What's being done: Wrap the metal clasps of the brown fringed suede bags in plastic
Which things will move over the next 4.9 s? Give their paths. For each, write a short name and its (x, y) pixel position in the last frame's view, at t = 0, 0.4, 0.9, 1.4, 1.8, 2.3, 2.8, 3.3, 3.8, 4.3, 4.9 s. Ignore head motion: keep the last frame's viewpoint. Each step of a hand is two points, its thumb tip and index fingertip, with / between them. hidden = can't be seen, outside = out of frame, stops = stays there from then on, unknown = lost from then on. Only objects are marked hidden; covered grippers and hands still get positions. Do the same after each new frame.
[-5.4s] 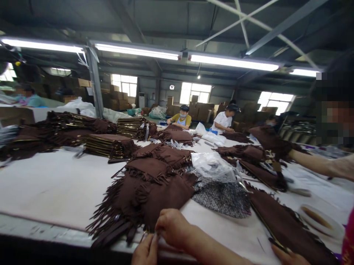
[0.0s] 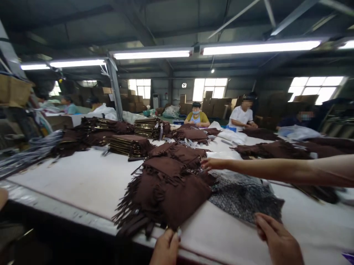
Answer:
brown fringed suede bag with wrist strap: (185, 197) (185, 197) (185, 197) (185, 197) (185, 197) (185, 197) (185, 197) (185, 197) (185, 206) (184, 201) (175, 190)
small clear plastic wrap: (179, 233) (181, 238) (181, 238) (179, 241) (182, 243) (184, 247) (183, 247) (181, 247) (186, 261) (186, 230) (179, 227)
left hand: (182, 229)/(180, 240) (177, 235)/(178, 247) (177, 241)/(181, 248) (175, 245)/(177, 253) (177, 242)/(179, 255) (179, 249)/(183, 264) (181, 248)/outside (179, 247)/outside (171, 254)/(170, 258) (170, 239)/(168, 245) (181, 212)/(182, 219)

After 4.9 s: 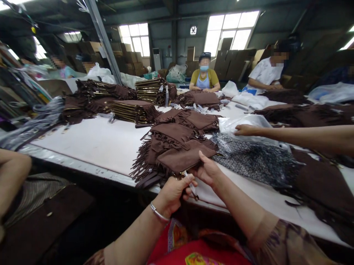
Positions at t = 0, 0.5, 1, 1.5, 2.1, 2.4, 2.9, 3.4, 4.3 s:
small clear plastic wrap: (192, 188) (196, 189) (198, 190) (198, 191) (198, 191) (199, 193) (197, 193) stops
left hand: (193, 175)/(194, 181) (192, 175)/(195, 179) (190, 174)/(194, 178) (192, 176)/(195, 179) (192, 174)/(195, 179) (194, 171)/(194, 179) (193, 173)/(194, 181) (190, 170)/(194, 178) (188, 171)/(192, 178)
right hand: (198, 154)/(192, 155) (203, 198)/(198, 196) (211, 196)/(209, 201) (206, 192)/(202, 197) (205, 194)/(205, 203) (207, 197)/(207, 205) (207, 201)/(198, 193) (209, 206)/(199, 201) (214, 208)/(207, 203)

